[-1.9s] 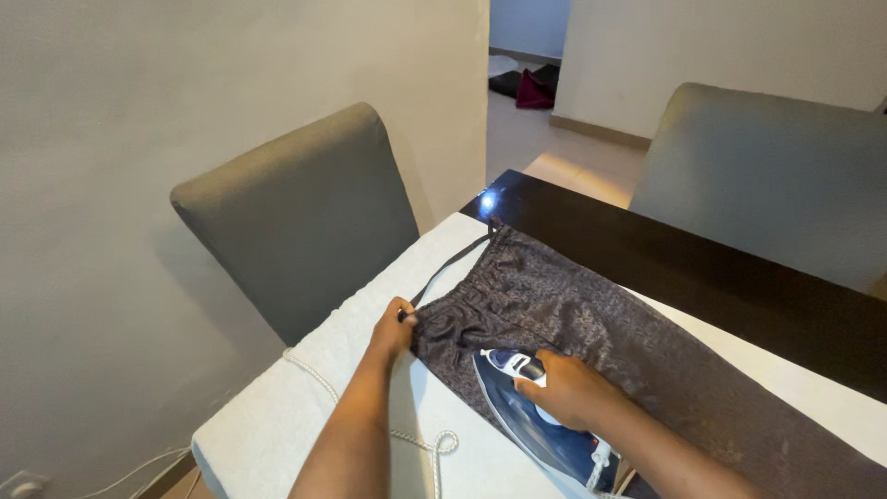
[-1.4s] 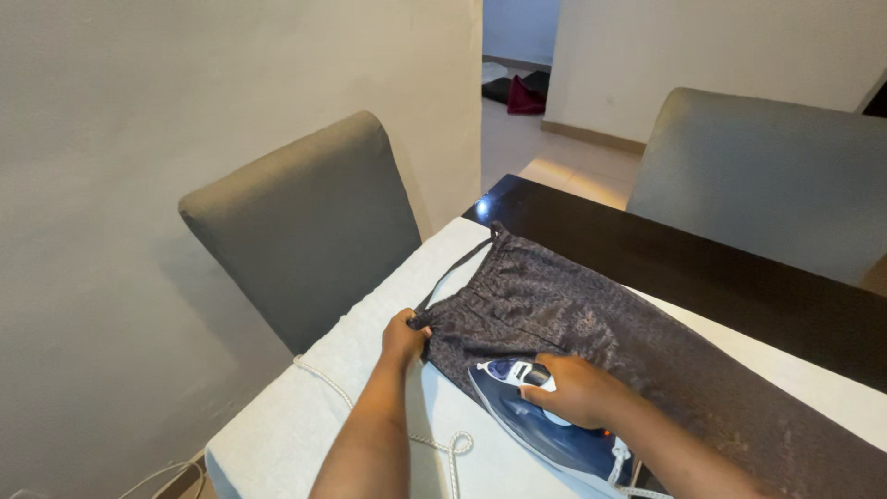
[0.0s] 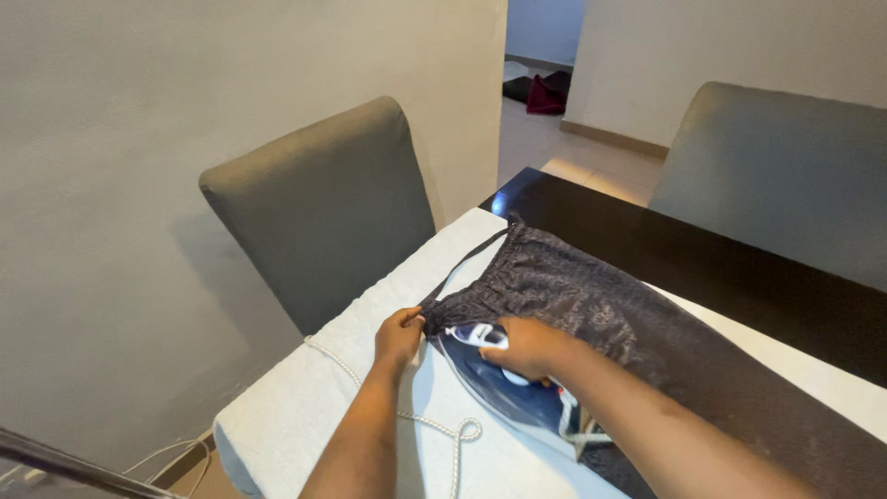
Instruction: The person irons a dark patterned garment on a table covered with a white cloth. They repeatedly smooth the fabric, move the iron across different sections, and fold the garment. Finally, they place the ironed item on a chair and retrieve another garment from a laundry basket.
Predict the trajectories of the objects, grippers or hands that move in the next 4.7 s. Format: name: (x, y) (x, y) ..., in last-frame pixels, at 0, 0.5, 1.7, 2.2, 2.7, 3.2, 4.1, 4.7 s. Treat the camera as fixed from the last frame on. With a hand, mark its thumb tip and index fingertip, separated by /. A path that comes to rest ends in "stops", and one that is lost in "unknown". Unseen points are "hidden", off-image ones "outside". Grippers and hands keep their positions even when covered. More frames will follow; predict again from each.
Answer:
blue and white steam iron: (510, 383) (590, 379) (527, 347) (586, 402) (670, 441) (634, 360) (567, 331) (673, 441)
dark brown patterned trousers: (679, 367) (707, 371) (681, 337) (744, 380) stops
left hand: (421, 318)/(420, 308) (476, 308)/(461, 286) (450, 292)/(449, 292) (452, 299)/(455, 293) (517, 352)/(512, 317) (505, 314)/(508, 288) (466, 297)/(470, 280) (529, 360)/(521, 317)
right hand: (489, 355)/(501, 342) (577, 353)/(593, 338) (499, 306)/(527, 285) (567, 370)/(586, 352) (663, 418)/(678, 400) (613, 334)/(627, 320) (539, 302)/(559, 276) (648, 412)/(660, 411)

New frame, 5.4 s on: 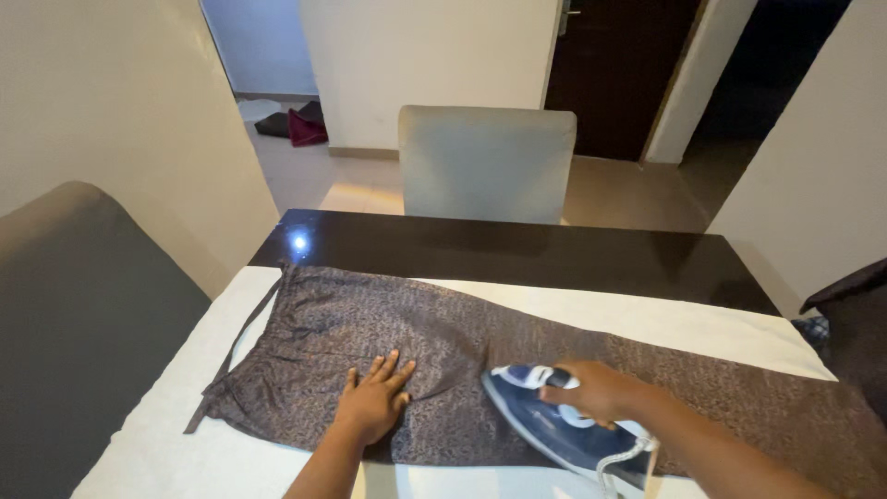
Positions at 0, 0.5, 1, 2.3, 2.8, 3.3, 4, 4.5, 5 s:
blue and white steam iron: (561, 419) (465, 419) (501, 443) (492, 330) (475, 323) (427, 307) (369, 329) (524, 349) (684, 433)
dark brown patterned trousers: (520, 371) (520, 371) (520, 371) (419, 339) (393, 347) (362, 343) (489, 384) stops
left hand: (407, 396)/(411, 362) (331, 401)/(347, 371) (361, 406)/(359, 365) (380, 292)/(384, 276) (388, 284)/(381, 283) (322, 268)/(316, 268) (288, 281)/(265, 260) (430, 316)/(429, 292) (516, 359)/(508, 325)
right hand: (542, 394)/(556, 373) (439, 409)/(441, 374) (478, 426)/(488, 395) (476, 307)/(486, 289) (447, 297)/(460, 287) (396, 275)/(410, 258) (328, 297)/(342, 273) (496, 307)/(508, 303) (689, 391)/(717, 380)

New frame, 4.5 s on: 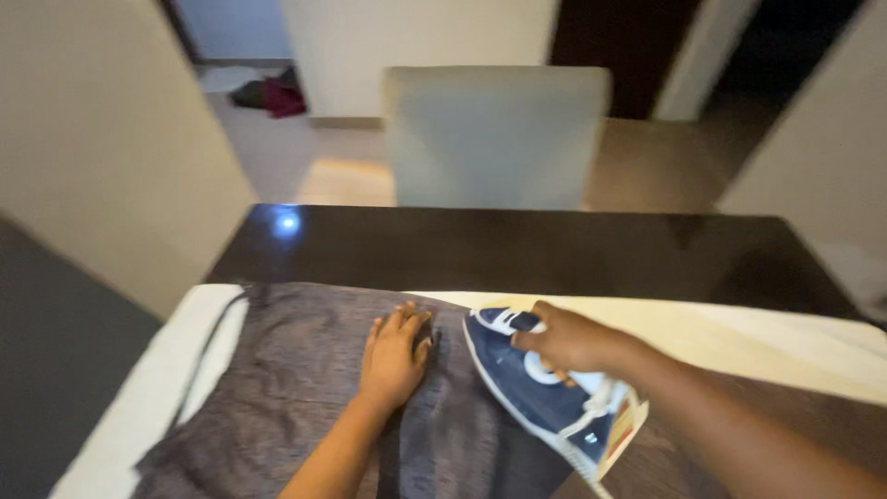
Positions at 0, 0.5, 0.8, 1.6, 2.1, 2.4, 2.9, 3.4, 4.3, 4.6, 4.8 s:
blue and white steam iron: (545, 381) outside outside outside outside outside outside outside outside stops
dark brown patterned trousers: (478, 423) (478, 423) (478, 423) (478, 423) (478, 423) (478, 423) (478, 423) (478, 423) (478, 423) (504, 405) (496, 406)
left hand: (426, 343)/(424, 312) (533, 389)/(521, 345) (521, 386)/(510, 349) outside outside outside outside outside (369, 495)/(384, 487) (464, 483)/outside outside/(534, 485)
right hand: (512, 340)/(525, 329) (761, 440)/(790, 420) outside (836, 428)/(832, 428) (385, 493)/(385, 455) outside/(182, 496) outside outside outside outside outside/(877, 493)

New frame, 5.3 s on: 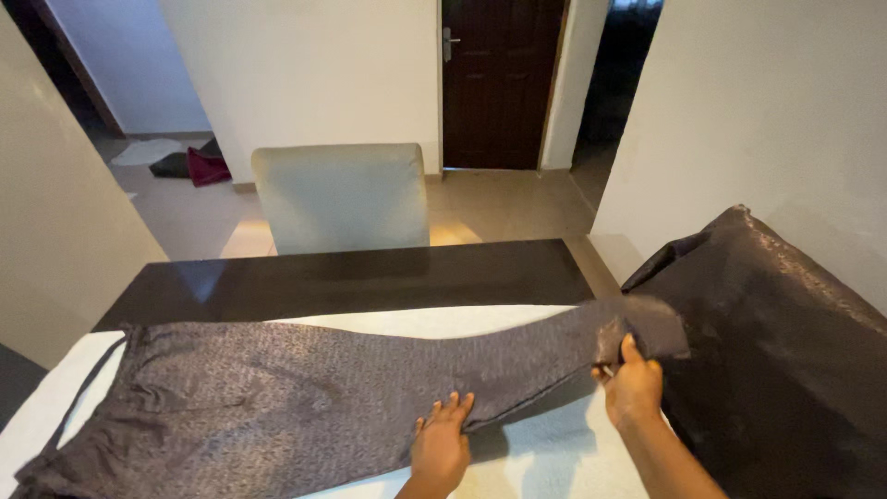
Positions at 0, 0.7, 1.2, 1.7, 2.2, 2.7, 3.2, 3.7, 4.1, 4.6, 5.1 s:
dark brown patterned trousers: (360, 395) (381, 418) (357, 416) (348, 421) (399, 363) (779, 299) outside (804, 355) (790, 357) (754, 371) (768, 357)
left hand: (461, 438)/(467, 394) (497, 407)/(498, 404) outside/(246, 485) (352, 438)/(353, 422) (458, 379)/(434, 341) (729, 366)/(681, 299) (818, 359)/(775, 298) (771, 346)/(725, 300) (643, 346)/(636, 342) (556, 366)/(550, 357) (553, 370)/(553, 365)
right hand: (629, 337)/(619, 337) (502, 271)/(502, 267) (211, 460)/(217, 410) (491, 402)/(522, 395) (504, 314)/(496, 297) (870, 175)/(834, 152) outside outside (823, 256)/(812, 242) (598, 365)/(607, 343) (604, 361)/(587, 329)

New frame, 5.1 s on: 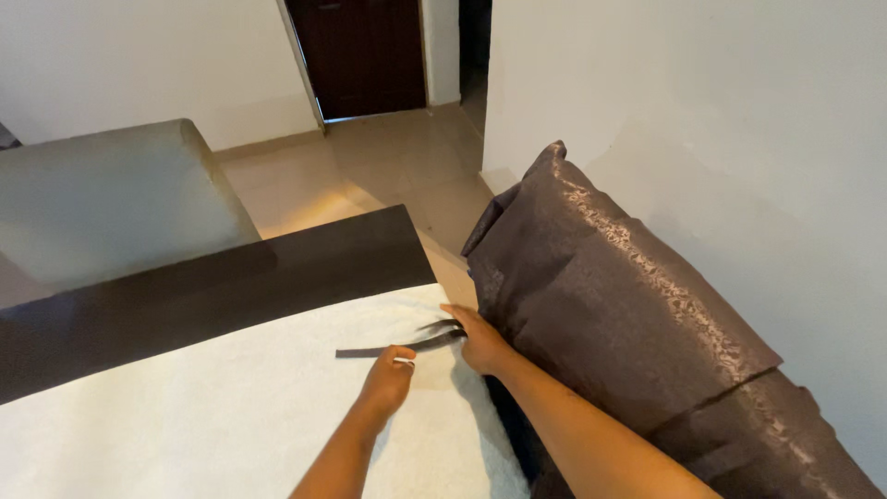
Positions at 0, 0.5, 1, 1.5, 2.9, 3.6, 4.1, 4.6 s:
dark brown patterned trousers: (624, 312) (619, 316) (602, 313) stops
left hand: (411, 369)/(414, 361) (415, 347)/(419, 340) (405, 360)/(413, 354) (393, 409)/(397, 400) outside outside outside outside
right hand: (472, 343)/(449, 312) (469, 303)/(475, 282) (484, 372)/(482, 368) (467, 379)/(457, 366) outside outside outside outside

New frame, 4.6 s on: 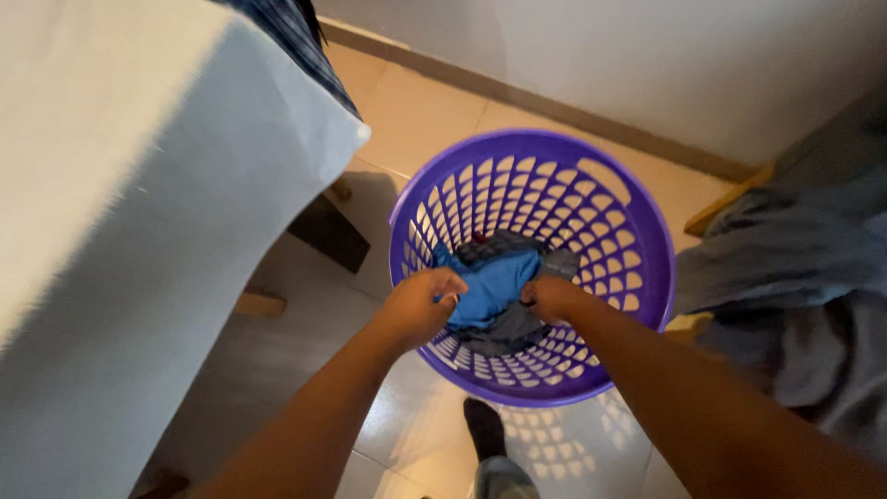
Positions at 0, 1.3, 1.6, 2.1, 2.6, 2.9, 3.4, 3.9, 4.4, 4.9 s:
grey long-sleeved top with white stitching: (513, 327) (542, 323) (610, 286) outside hidden hidden outside outside outside outside
left hand: (454, 298)/(461, 290) (529, 298)/(493, 193) (553, 141)/(521, 139) unknown
right hand: (538, 310)/(528, 300) (531, 221)/(527, 185) unknown

